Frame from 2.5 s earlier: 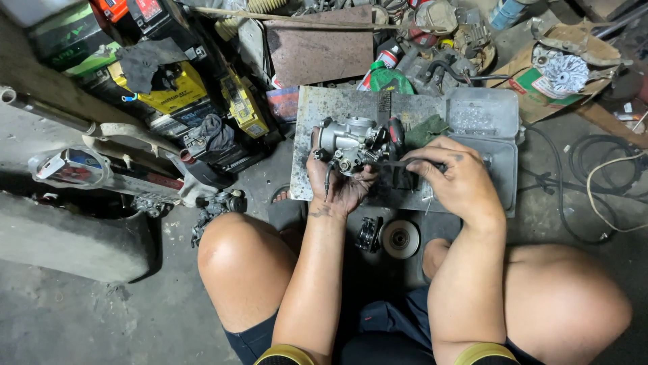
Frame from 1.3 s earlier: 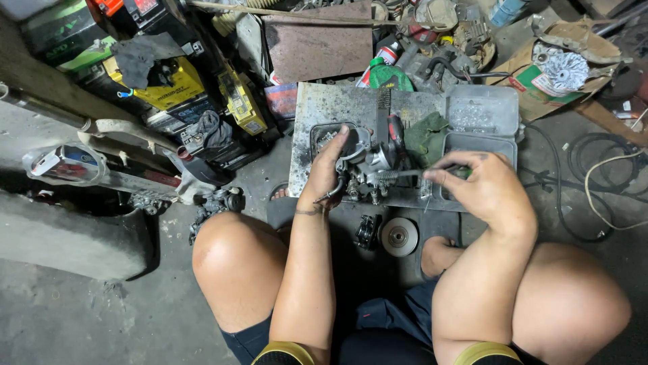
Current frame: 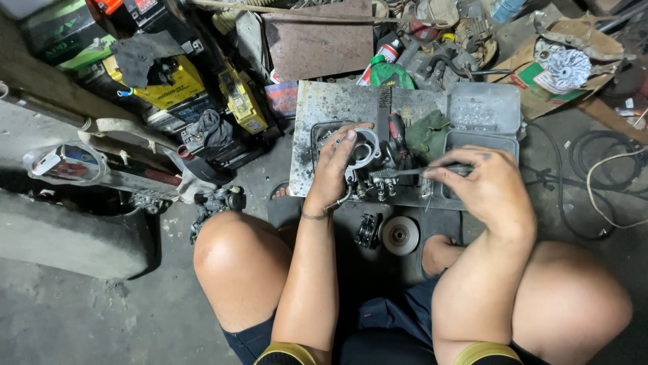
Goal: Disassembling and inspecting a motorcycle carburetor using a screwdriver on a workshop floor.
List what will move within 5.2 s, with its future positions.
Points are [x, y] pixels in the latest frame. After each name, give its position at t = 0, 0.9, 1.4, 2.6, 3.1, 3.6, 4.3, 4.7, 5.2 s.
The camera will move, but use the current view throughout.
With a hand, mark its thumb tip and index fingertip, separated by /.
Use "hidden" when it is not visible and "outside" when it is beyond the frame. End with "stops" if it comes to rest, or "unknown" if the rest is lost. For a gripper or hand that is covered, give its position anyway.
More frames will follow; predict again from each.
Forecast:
left hand: [352, 136]/[371, 129] [346, 134]/[364, 129] [339, 129]/[364, 123] [354, 124]/[353, 133] [341, 133]/[348, 127] [340, 135]/[347, 128] [348, 134]/[363, 124] stops
right hand: [433, 173]/[434, 171] [443, 171]/[442, 169] [437, 167]/[441, 162] [427, 169]/[429, 165] [433, 176]/[435, 173] [432, 167]/[439, 163] [440, 174]/[445, 174] [444, 182]/[446, 179] [439, 175]/[442, 170]

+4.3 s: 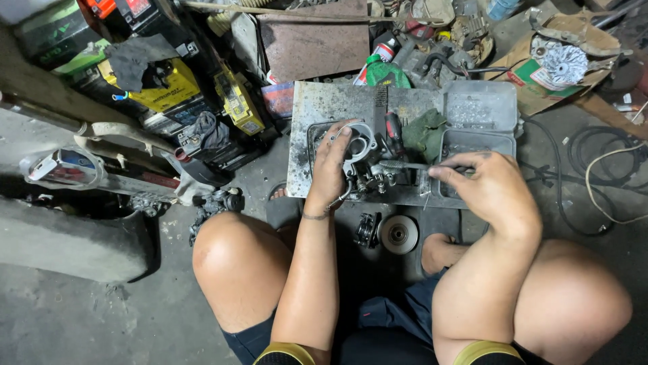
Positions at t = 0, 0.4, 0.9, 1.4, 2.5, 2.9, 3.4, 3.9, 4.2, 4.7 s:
left hand: [345, 133]/[360, 124] [343, 133]/[357, 121] [346, 134]/[357, 120] [329, 129]/[362, 124] [332, 126]/[373, 125] [325, 128]/[345, 128] [333, 134]/[340, 126] [340, 133]/[354, 121] [343, 135]/[354, 120] [341, 133]/[350, 116]
right hand: [438, 173]/[443, 172] [442, 180]/[443, 178] [436, 174]/[440, 169] [447, 169]/[447, 162] [438, 176]/[432, 171] [426, 167]/[426, 161] [438, 165]/[446, 162] [430, 169]/[431, 165] [437, 165]/[439, 162] [443, 174]/[440, 169]

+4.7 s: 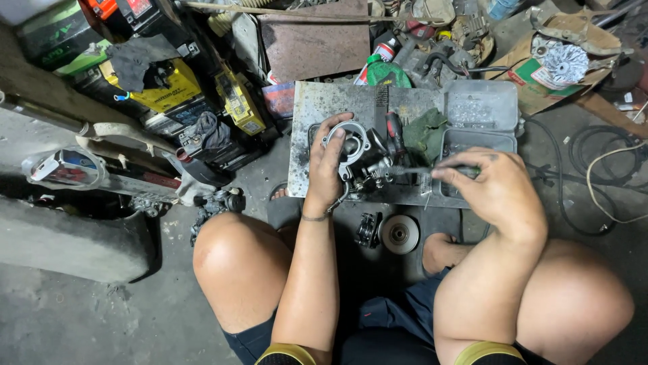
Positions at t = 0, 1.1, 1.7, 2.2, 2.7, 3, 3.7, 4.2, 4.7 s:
silver metal carburetor body: [362, 158] [369, 150] [373, 147] [374, 149] [387, 156] [390, 159] [395, 159] stops
small dark cleaning brush: [425, 170] [407, 149] [427, 152] [427, 157] [429, 162] [431, 155] [428, 158] [433, 151] [439, 139]
left hand: [341, 134]/[350, 116] [381, 165]/[346, 105] [398, 169]/[348, 105] [399, 169]/[349, 106] [396, 182]/[377, 114] [390, 181]/[383, 116] stops
right hand: [443, 175]/[440, 169] [419, 160]/[417, 159] [443, 165]/[442, 157] [442, 170]/[442, 163] [445, 173]/[449, 170] [441, 168]/[445, 163] [440, 166]/[442, 162] [443, 160]/[451, 156] [451, 152]/[460, 146]

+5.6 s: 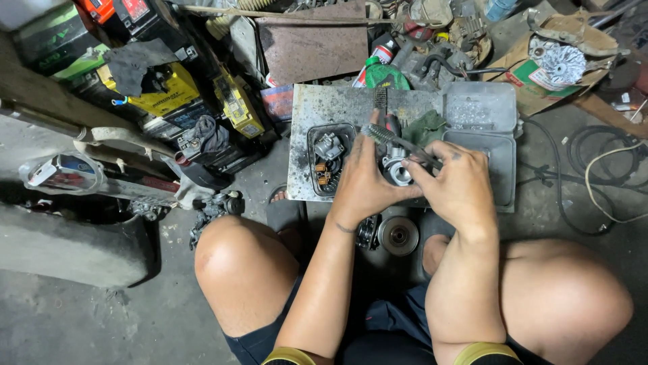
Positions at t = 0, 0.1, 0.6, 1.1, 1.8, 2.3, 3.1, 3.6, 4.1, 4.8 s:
silver metal carburetor body: [394, 162] [397, 159] [394, 147] [388, 139] [395, 141] [393, 142] [388, 143] [387, 144] [404, 150] [406, 137]
small dark cleaning brush: [405, 145] [409, 137] [407, 129] [424, 120] [416, 133] [416, 130] [429, 135] [439, 134] [470, 112] [482, 106]
left hand: [430, 190]/[382, 107] [424, 185]/[372, 123] [414, 174]/[376, 124] [390, 170]/[367, 106] [387, 174]/[377, 108] [385, 176]/[376, 108] [382, 175]/[372, 110] [379, 173]/[381, 109] [389, 180]/[397, 122] [408, 172]/[360, 106]
right hand: [410, 166]/[421, 167] [415, 159]/[425, 161] [404, 146]/[417, 145] [443, 137]/[430, 140] [430, 144]/[427, 146] [428, 140]/[426, 143] [441, 145]/[439, 147] [452, 147]/[447, 154] [466, 135]/[464, 131] [428, 143]/[440, 122]

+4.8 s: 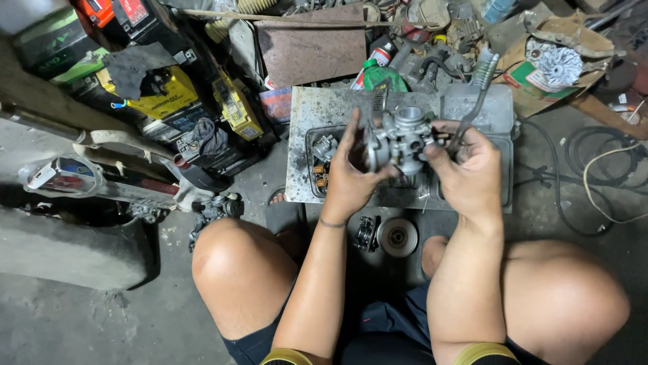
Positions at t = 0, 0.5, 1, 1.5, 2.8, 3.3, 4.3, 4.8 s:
silver metal carburetor body: [400, 141] [360, 143] [356, 146] [352, 152] [353, 157] [352, 162] [365, 180] [367, 191]
small dark cleaning brush: [473, 109] [415, 133] [400, 159] [418, 156] [418, 152] [409, 172] [411, 168] [415, 176]
left hand: [403, 175]/[355, 111] [343, 149]/[333, 123] [341, 144]/[334, 124] [327, 137]/[340, 139] [325, 149]/[334, 135] [318, 159]/[333, 137] [344, 176]/[348, 150] [346, 180]/[361, 159]
right hand: [421, 146]/[433, 126] [415, 147]/[401, 152] [421, 160]/[409, 163] [439, 161]/[432, 155] [437, 154]/[430, 161] [424, 170]/[417, 178] [423, 164]/[418, 177] [429, 183]/[426, 175]

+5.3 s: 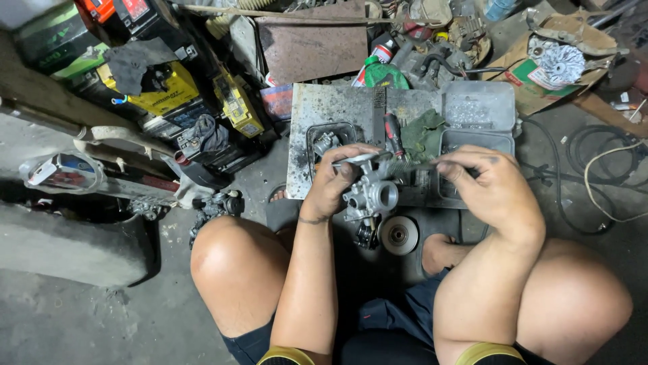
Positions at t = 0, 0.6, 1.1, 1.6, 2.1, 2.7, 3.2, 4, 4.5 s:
silver metal carburetor body: [368, 188] [365, 151] [354, 150] [360, 153] [369, 155] [390, 181] [393, 179] [421, 152] [425, 143]
small dark cleaning brush: [425, 165] [407, 153] [409, 159] [419, 164] [422, 167] [428, 168] [438, 171] [464, 130] [470, 112]
left hand: [350, 169]/[365, 157] [381, 147]/[347, 121] [364, 147]/[333, 124] [365, 142]/[341, 128] [363, 139]/[352, 128] [350, 127]/[392, 147] [342, 122]/[390, 142] [367, 102]/[402, 125] [381, 99]/[394, 94]
right hand: [442, 169]/[437, 163] [430, 164]/[422, 172] [432, 170]/[424, 181] [441, 170]/[437, 164] [444, 172]/[446, 171] [445, 173]/[443, 170] [453, 176]/[448, 173] [437, 171]/[460, 163] [448, 153]/[465, 153]

